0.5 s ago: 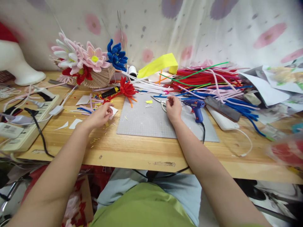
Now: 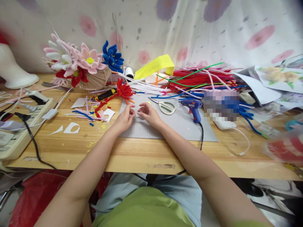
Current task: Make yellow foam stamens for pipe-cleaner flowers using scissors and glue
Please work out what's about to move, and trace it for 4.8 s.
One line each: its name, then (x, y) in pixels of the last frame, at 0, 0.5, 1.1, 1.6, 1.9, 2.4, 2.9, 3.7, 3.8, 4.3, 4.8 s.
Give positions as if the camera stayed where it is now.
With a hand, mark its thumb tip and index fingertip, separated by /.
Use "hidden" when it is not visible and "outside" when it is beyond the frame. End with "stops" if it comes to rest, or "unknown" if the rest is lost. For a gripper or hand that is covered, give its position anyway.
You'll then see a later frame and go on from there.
left hand: (133, 115)/(135, 107) (133, 115)/(134, 108) (111, 106)/(109, 100) (110, 115)/(107, 105) (107, 128)/(109, 117) (107, 119)/(105, 110) (138, 113)/(137, 105) (113, 104)/(105, 93) (101, 104)/(86, 94) (132, 110)/(131, 108) (132, 110)/(132, 112)
right hand: (138, 113)/(139, 107) (138, 112)/(141, 107) (152, 105)/(150, 102) (155, 105)/(153, 101) (155, 100)/(152, 100) (154, 103)/(154, 101) (147, 108)/(149, 102) (146, 109)/(149, 104) (146, 109)/(150, 104) (144, 110)/(147, 105) (149, 107)/(151, 102)

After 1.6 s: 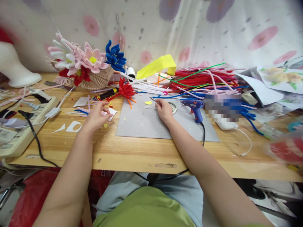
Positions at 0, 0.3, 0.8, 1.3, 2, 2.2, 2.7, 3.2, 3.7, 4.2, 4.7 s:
left hand: (112, 114)/(109, 104) (109, 126)/(111, 116) (109, 118)/(107, 109) (140, 112)/(138, 105) (115, 103)/(107, 92) (103, 103)/(89, 93) (134, 109)/(133, 107) (134, 109)/(134, 111) (141, 105)/(141, 107) (141, 109)/(143, 104) (141, 106)/(141, 108)
right hand: (157, 104)/(154, 101) (157, 100)/(153, 99) (156, 102)/(156, 101) (149, 107)/(151, 101) (147, 109)/(150, 103) (148, 108)/(151, 103) (146, 110)/(149, 104) (150, 106)/(153, 102) (166, 97)/(166, 96) (166, 101)/(165, 96) (161, 104)/(158, 102)

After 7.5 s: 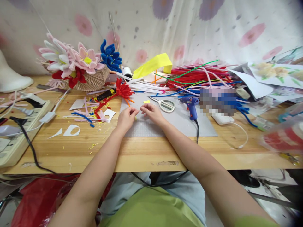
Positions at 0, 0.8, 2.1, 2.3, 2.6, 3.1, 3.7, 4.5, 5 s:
left hand: (138, 111)/(137, 113) (144, 111)/(139, 111) (142, 111)/(139, 111) (142, 113)/(140, 112) (141, 114)/(140, 114) (111, 98)/(110, 103) (104, 98)/(105, 102) (113, 103)/(111, 98) (128, 105)/(123, 94)
right hand: (140, 108)/(141, 109) (138, 110)/(143, 113) (138, 112)/(142, 113) (139, 112)/(142, 114) (139, 114)/(142, 116) (138, 109)/(144, 115) (126, 102)/(131, 109) (160, 100)/(159, 99) (157, 102)/(156, 103)

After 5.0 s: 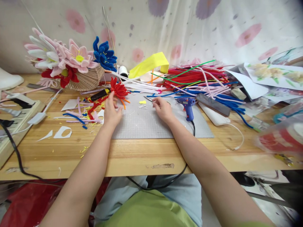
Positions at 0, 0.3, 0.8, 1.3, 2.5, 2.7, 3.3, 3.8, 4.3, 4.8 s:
white-handled scissors: (154, 102) (154, 102) (154, 102) (154, 102) (157, 104) (157, 103) (151, 93) stops
blue hot glue gun: (187, 105) (187, 105) (187, 105) (187, 105) (187, 105) (187, 105) (187, 105) (187, 105) (188, 94) (157, 107)
short white stem piece: hidden hidden hidden (138, 111) (130, 106) (130, 106) (128, 108) (132, 109) (132, 107) (132, 110)
left hand: (123, 106)/(118, 94) (131, 114)/(131, 104) (136, 113)/(136, 104) (137, 114)/(137, 106) (128, 109)/(124, 103) (128, 109)/(124, 103) (129, 110)/(126, 103) (132, 110)/(129, 103) stops
right hand: (153, 103)/(152, 104) (151, 106)/(149, 103) (140, 115)/(138, 104) (142, 113)/(139, 107) (162, 109)/(159, 104) (164, 107)/(161, 103) (156, 94)/(153, 91) (186, 114)/(193, 116) (176, 99)/(177, 97) (150, 111)/(152, 111)

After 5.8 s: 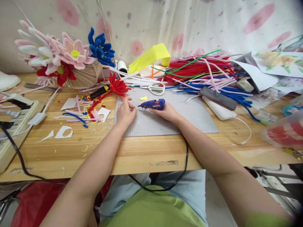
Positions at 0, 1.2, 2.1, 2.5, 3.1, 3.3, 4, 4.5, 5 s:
blue hot glue gun: (156, 105) (181, 96) (182, 98) stops
small fringed yellow foam piece: hidden hidden (120, 117) (143, 104) (144, 111) stops
short white stem piece: (136, 108) (123, 99) (111, 96) (128, 103) (140, 110) stops
left hand: (134, 109)/(132, 100) (121, 101)/(114, 97) (110, 98)/(100, 97) (127, 104)/(120, 98) (139, 113)/(137, 105) stops
right hand: (149, 110)/(150, 107) (172, 100)/(175, 99) (124, 116)/(119, 114) (144, 102)/(147, 96) (144, 111)/(144, 104) (144, 111)/(144, 104) (143, 111)/(144, 104) (142, 115)/(143, 103) (142, 116)/(143, 103)

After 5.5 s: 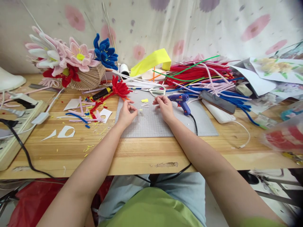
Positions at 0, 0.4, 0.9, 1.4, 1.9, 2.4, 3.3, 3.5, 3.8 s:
right hand: (155, 98)/(155, 99) (142, 107)/(145, 106) (142, 110)/(147, 104) (141, 110)/(146, 104) (141, 110)/(146, 104) (141, 110)/(147, 104) (140, 107)/(145, 102) stops

